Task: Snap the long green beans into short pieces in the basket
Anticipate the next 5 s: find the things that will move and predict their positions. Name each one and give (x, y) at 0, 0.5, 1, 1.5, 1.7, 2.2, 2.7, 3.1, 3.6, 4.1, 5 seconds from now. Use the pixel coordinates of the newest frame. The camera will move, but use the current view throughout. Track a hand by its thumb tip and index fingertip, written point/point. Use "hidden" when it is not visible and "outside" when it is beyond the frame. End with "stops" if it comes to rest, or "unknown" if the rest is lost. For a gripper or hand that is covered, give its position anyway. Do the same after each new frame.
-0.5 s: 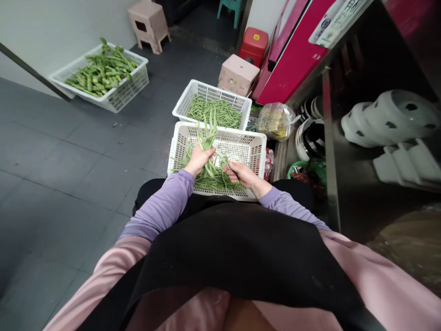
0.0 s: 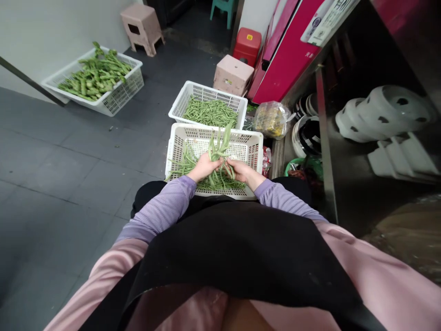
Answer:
bunch of long green beans: (218, 154) (218, 155) (201, 149) (204, 150) (204, 151) (208, 155) (204, 145) (210, 151) (215, 154) (205, 151) (211, 152)
left hand: (224, 163)/(221, 164) (221, 162)/(219, 161) (212, 143)/(210, 144) unknown

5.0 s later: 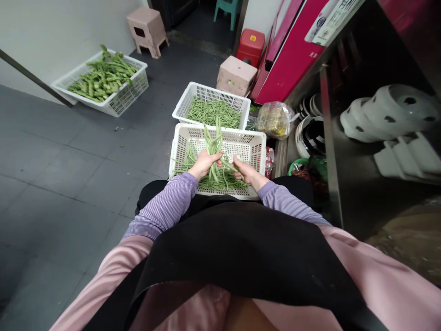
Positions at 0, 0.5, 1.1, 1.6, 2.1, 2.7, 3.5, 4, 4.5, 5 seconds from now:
bunch of long green beans: (214, 151) (202, 144) (214, 152) (208, 149) (219, 154) (217, 154) (204, 146) (207, 147) (205, 148) (214, 154)
left hand: (225, 155)/(222, 154) (215, 145)/(211, 145) (225, 153)/(222, 156) (220, 149)/(215, 153) (228, 161)/(224, 165) (228, 160)/(224, 159) (215, 143)/(212, 146) (221, 148)/(216, 152) (219, 144)/(216, 148) (227, 154)/(221, 160)
right hand: (229, 157)/(233, 165) (222, 169)/(227, 171) (224, 160)/(225, 163) (227, 164)/(226, 166) (227, 162)/(229, 163) (222, 163)/(228, 168) (219, 170)/(227, 172) (233, 163)/(238, 167) (223, 163)/(226, 167) (227, 158)/(228, 161)

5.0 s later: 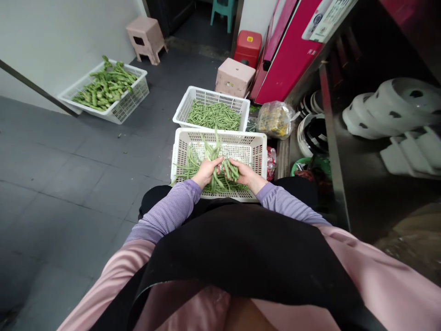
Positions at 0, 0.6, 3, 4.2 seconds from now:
bunch of long green beans: (214, 157) (206, 154) (209, 157) (224, 163)
left hand: (227, 158)/(221, 164) (216, 152)/(215, 153) (220, 151)/(213, 159) (217, 165)/(218, 164)
right hand: (228, 161)/(229, 164) (226, 164)/(230, 168) (216, 168)/(220, 170) (217, 159)/(222, 164)

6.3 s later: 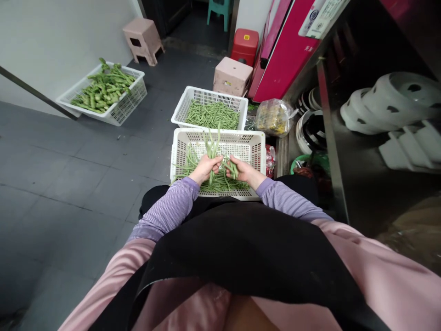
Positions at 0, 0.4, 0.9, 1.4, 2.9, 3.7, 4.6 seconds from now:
bunch of long green beans: (212, 154) (211, 155) (205, 156) (207, 154) (215, 159) (209, 161) (221, 166)
left hand: (227, 158)/(218, 162) (225, 156)/(221, 161) (215, 145)/(212, 154) (214, 146)/(216, 151) (226, 162)/(221, 165) (221, 158)/(215, 162) (221, 167)/(216, 168)

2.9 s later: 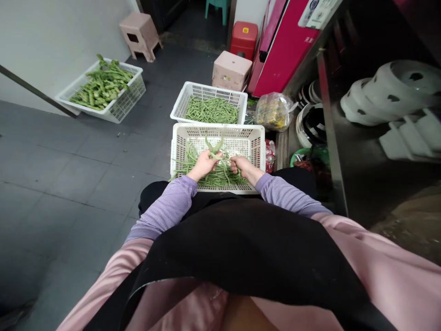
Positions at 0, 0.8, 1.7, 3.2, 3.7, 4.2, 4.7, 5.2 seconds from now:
bunch of long green beans: (214, 151) (208, 153) (220, 159) (203, 152) (199, 153) (193, 147) (213, 166) (203, 149)
left hand: (224, 154)/(220, 157) (220, 150)/(214, 154) (220, 160)/(215, 160) (210, 147)/(213, 151) (210, 141)/(208, 146) (205, 140)/(198, 143) (216, 150)/(213, 154) (215, 148)/(210, 152)
right hand: (228, 160)/(231, 161) (221, 161)/(221, 164) (228, 157)/(231, 159) (226, 181)/(223, 174) (218, 166)/(219, 170) (224, 165)/(225, 168) (234, 162)/(234, 161) (222, 157)/(225, 163)

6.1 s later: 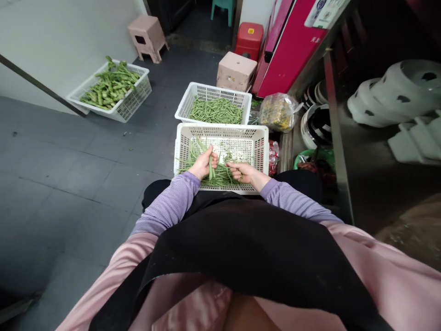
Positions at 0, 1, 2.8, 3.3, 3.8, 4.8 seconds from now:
left hand: (216, 140)/(214, 155) (227, 151)/(222, 156) (213, 152)/(213, 162) unknown
right hand: (224, 161)/(227, 165) (225, 162)/(230, 167) (212, 167)/(223, 171) (211, 178)/(219, 179) (231, 155)/(241, 161) (221, 173)/(227, 176)

